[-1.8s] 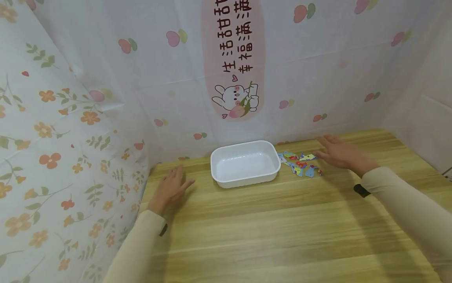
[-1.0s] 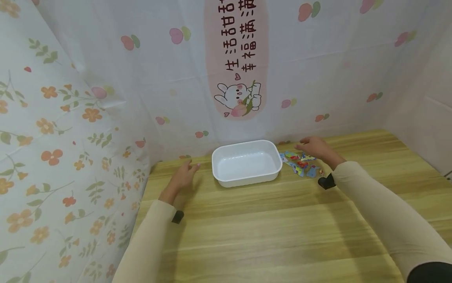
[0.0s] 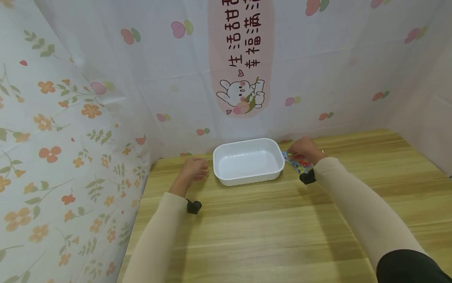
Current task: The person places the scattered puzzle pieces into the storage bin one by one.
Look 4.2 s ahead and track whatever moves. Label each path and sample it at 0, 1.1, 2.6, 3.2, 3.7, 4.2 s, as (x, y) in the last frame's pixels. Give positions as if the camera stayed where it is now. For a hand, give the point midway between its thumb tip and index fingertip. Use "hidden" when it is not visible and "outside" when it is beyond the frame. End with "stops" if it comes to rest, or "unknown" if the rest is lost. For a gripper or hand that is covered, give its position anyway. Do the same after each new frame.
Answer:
light blue and white puzzle piece: (285, 156) (287, 159) (285, 154) (288, 147) (286, 142) (278, 140)
left hand: (208, 161) (217, 162) stops
right hand: (292, 153) (290, 158) (293, 156) (294, 148) (292, 142) (284, 141)

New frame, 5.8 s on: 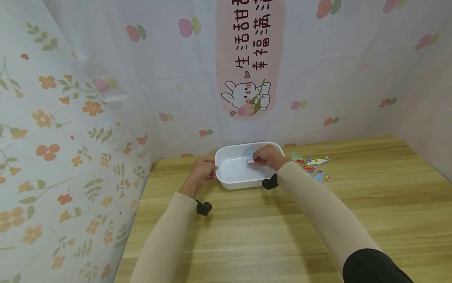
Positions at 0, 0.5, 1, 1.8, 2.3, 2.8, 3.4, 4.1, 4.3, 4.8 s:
light blue and white puzzle piece: (250, 157) (239, 162) (234, 164) (227, 166) stops
right hand: (255, 158) (245, 162) (240, 164) (232, 166) (232, 166) (232, 166) (235, 163) (245, 151) (248, 149) (260, 145)

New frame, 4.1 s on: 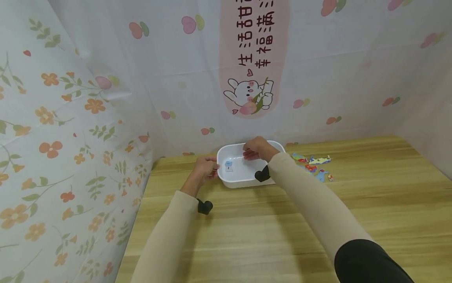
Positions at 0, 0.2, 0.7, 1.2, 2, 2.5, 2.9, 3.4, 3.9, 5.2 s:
right hand: (247, 150) (250, 148) (262, 144) (273, 142) (287, 141) (302, 140) (309, 144) (309, 149) (308, 152) (303, 161)

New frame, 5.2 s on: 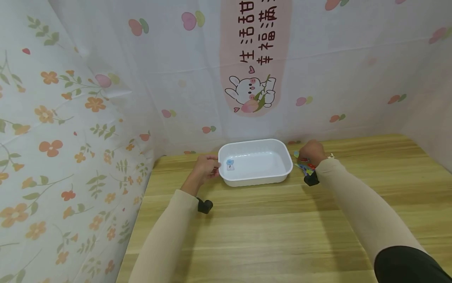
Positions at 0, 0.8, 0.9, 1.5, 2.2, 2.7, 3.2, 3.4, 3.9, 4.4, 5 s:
green, yellow and red puzzle piece: (299, 155) (300, 156) (301, 156) (301, 153) (296, 145) (289, 146) (280, 149) (276, 149) (265, 152) (256, 156) (250, 159)
right hand: (306, 159) (307, 158) (307, 157) (307, 153) (301, 144) (293, 144) (284, 146) (279, 146) (269, 148) (261, 152) (256, 156)

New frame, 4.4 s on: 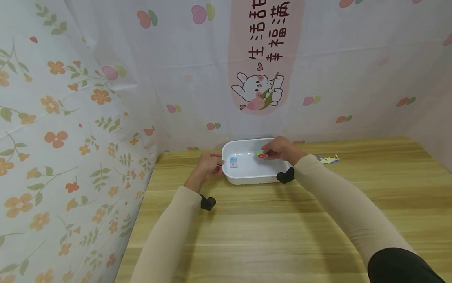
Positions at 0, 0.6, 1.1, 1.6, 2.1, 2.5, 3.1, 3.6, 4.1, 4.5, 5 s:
green, yellow and red puzzle piece: (261, 155) (254, 157) (249, 159) (247, 160) stops
right hand: (266, 151) (260, 155) (256, 157) (254, 158) (250, 159) (250, 159) (252, 156) (256, 154) (265, 145) (275, 141) (286, 139)

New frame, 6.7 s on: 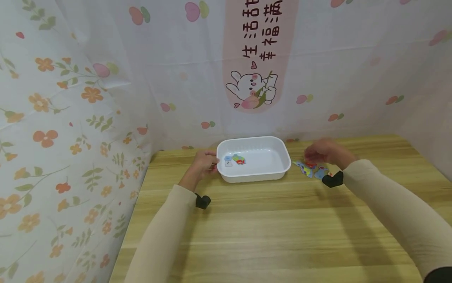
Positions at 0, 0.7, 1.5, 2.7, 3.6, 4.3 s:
pointed blue and yellow puzzle piece: (305, 169) (305, 169) (303, 168) (304, 159) (299, 143) (276, 144)
right hand: (307, 152) (313, 165) (311, 169) (309, 159) (305, 142) (281, 143)

